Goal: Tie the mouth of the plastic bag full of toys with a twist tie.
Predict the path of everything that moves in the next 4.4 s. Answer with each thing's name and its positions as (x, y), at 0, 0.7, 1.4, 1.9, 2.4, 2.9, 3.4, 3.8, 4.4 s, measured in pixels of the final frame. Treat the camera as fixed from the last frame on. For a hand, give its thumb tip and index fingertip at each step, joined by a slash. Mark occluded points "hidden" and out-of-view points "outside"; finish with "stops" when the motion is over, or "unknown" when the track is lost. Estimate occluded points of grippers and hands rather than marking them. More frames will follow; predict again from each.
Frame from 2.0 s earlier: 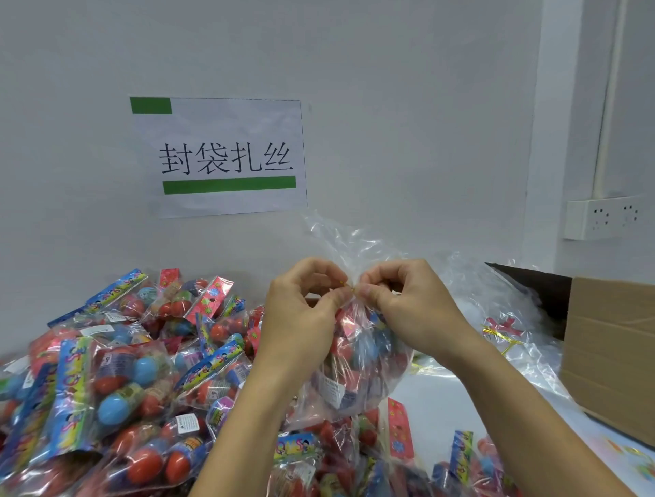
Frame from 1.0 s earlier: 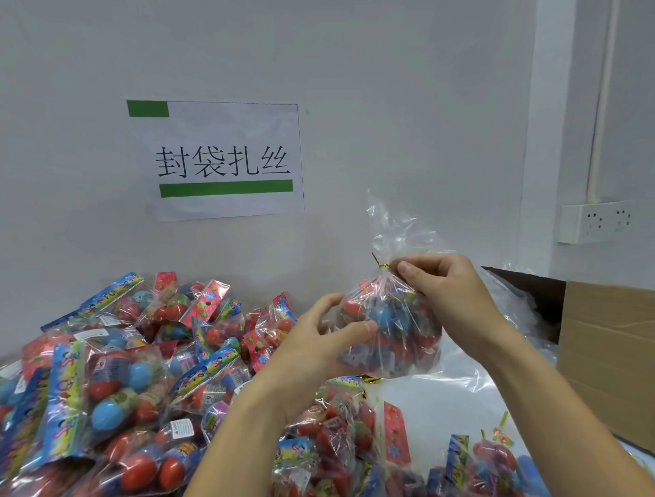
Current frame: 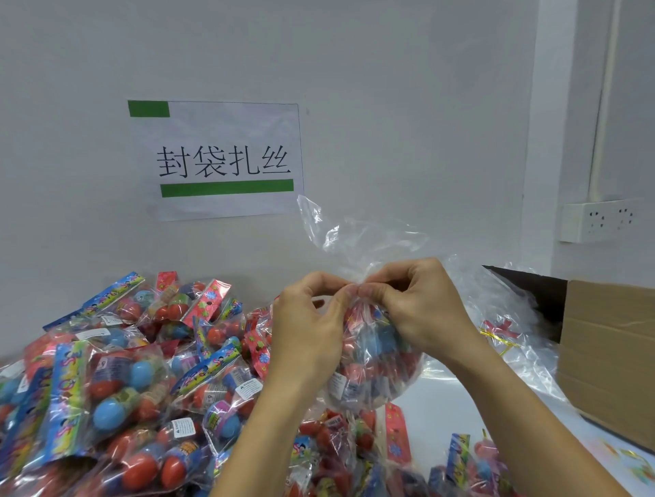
clear bag full of toys: (368, 350) (347, 359) (359, 350) (374, 344) (361, 305) (358, 294) (362, 292) (363, 298) (369, 306)
gold twist tie: (358, 287) (345, 297) (350, 291) (365, 286) (353, 254) (352, 239) (356, 239) (380, 253) (390, 250)
left hand: (356, 281)/(360, 287) (339, 287)/(346, 298) (345, 290)/(342, 291) (366, 287)/(375, 278) (364, 308)/(351, 285) (324, 270)/(359, 273) (330, 273)/(337, 269) (386, 299)/(356, 275) (332, 286)/(344, 288)
right hand: (357, 285)/(355, 291) (355, 295)/(350, 306) (363, 292)/(352, 304) (376, 281)/(371, 292) (389, 253)/(371, 259) (394, 249)/(376, 263) (394, 265)/(371, 281) (380, 264)/(356, 274) (395, 265)/(356, 274)

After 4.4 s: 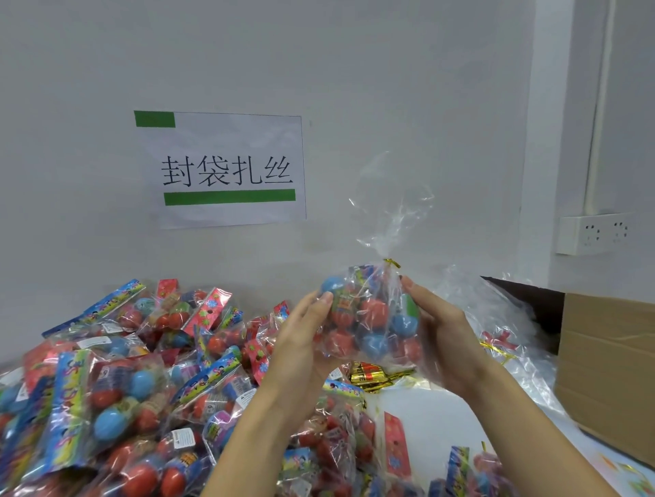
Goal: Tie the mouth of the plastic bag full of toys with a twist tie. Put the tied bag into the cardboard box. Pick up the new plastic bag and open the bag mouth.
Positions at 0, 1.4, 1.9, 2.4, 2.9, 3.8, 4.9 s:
clear bag full of toys: (370, 318) outside hidden hidden hidden hidden hidden
small packet of red and blue eggs: (479, 473) (479, 473) outside (406, 428) (420, 420) (418, 414) (418, 414)
short gold twist tie: hidden hidden hidden (494, 466) (494, 466) (494, 466) (445, 416)
left hand: (333, 297)/(346, 298) (384, 321)/(394, 313) outside/(568, 492) (428, 436)/(431, 419) (442, 427)/(441, 392) (437, 393)/(438, 392) (449, 395)/(453, 395)
right hand: (396, 278)/(358, 285) outside (496, 399)/(510, 429) (479, 443)/(476, 409) (466, 451)/(460, 413) (465, 391)/(453, 390) (445, 412)/(441, 400)

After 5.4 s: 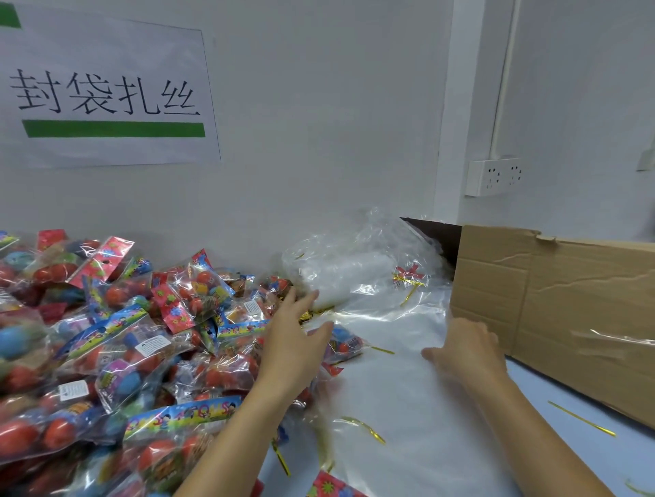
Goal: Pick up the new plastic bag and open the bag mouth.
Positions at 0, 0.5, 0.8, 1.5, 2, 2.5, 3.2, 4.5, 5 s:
empty clear plastic bag: (399, 400) (413, 400) (410, 392) (358, 313) (292, 322) (252, 323) (261, 317) (265, 285) (239, 263)
left hand: (330, 317)/(317, 281) (392, 436)/(397, 375) (377, 411)/(385, 383) (270, 298)/(291, 296) (226, 270)/(240, 282) (205, 256)/(234, 264) (222, 267)/(241, 284) (195, 240)/(203, 254) (84, 236)/(100, 249)
right hand: (424, 350)/(449, 339) (440, 341)/(451, 344) (458, 343)/(449, 348) (446, 293)/(435, 295) (366, 307)/(376, 289) (270, 236)/(288, 212) (262, 246)/(266, 214) (275, 242)/(277, 204) (308, 245)/(309, 268)

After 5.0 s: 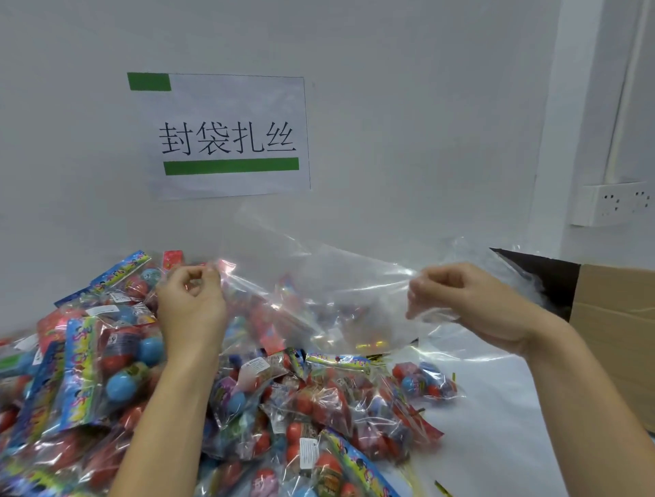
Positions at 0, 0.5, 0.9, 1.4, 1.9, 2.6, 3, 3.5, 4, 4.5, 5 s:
empty clear plastic bag: (343, 297) (394, 294) (377, 285) (375, 283) (369, 291) (368, 304) (367, 287) (368, 292) (354, 311) (370, 313) (343, 299)
left hand: (208, 263)/(220, 275) (320, 251)/(315, 260) (359, 272)/(346, 259) (365, 281)/(363, 295) (346, 253)/(338, 295) (286, 280)/(267, 293) (326, 250)/(297, 218) (356, 280)/(319, 245) (293, 266)/(289, 272) (362, 249)/(353, 264) (297, 291)/(300, 275)
right hand: (407, 281)/(408, 306) (426, 242)/(423, 241) (389, 239)/(388, 243) (378, 238)/(369, 246) (387, 213)/(358, 247) (409, 262)/(413, 267) (395, 259)/(392, 261) (362, 240)/(354, 248) (398, 264)/(390, 268) (366, 290)/(378, 263) (346, 294)/(373, 273)

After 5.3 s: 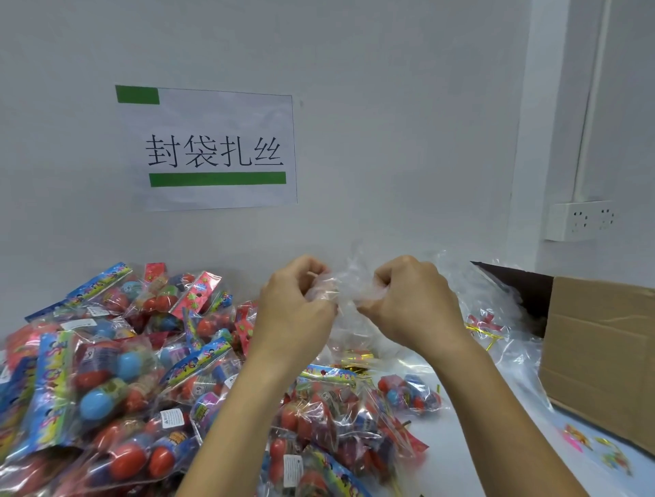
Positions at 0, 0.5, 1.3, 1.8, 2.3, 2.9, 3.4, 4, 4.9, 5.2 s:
empty clear plastic bag: (348, 313) (367, 304) (337, 307) (334, 311) (320, 324) (325, 304) (356, 278) (336, 301) (314, 329) (348, 339)
left hand: (323, 287)/(338, 286) (354, 280)/(360, 268) (316, 296)/(298, 257) (271, 300)/(270, 277) (245, 319)/(258, 298) (255, 303)/(260, 297) (366, 303)/(319, 250) (351, 314)/(364, 290) (351, 339)/(320, 326) (389, 359)/(379, 339)
right hand: (353, 295)/(395, 295) (396, 284)/(392, 294) (367, 286)/(357, 258) (395, 292)/(384, 270) (380, 319)/(369, 304) (409, 293)/(394, 282) (409, 282)/(404, 292) (378, 281)/(371, 283) (339, 334)/(345, 324) (395, 260)/(397, 263)

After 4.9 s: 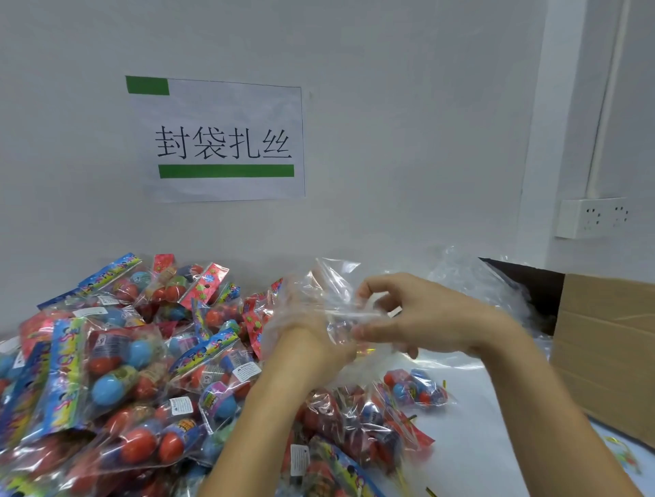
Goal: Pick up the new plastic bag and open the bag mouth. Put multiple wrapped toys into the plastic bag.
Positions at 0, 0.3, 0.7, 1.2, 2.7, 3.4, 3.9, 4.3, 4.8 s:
empty clear plastic bag: (327, 318) (361, 328) (397, 312) (429, 304) (442, 332) stops
toy egg packet with blue header: (322, 410) (322, 410) (322, 410) (322, 410) (317, 314) (279, 287) (304, 275) (319, 308) (331, 337)
toy egg packet with red header: (379, 428) (379, 428) (379, 428) (379, 428) (388, 437) (386, 324) (405, 297) (425, 256) (336, 301)
left hand: (359, 333)/(327, 319) (397, 352)/(387, 333) (387, 321)/(388, 288) (342, 288)/(359, 274) (325, 310)/(323, 303) (284, 292)/(282, 282) (282, 280)/(291, 278) (298, 296)/(305, 302) (289, 278)/(344, 296)
right hand: (347, 327)/(354, 317) (405, 253)/(406, 257) (445, 278)/(439, 275) (524, 284)/(523, 275) (363, 429)/(370, 401) (363, 314)/(389, 285) (399, 286)/(406, 288) (412, 258)/(424, 238) (350, 310)/(341, 295)

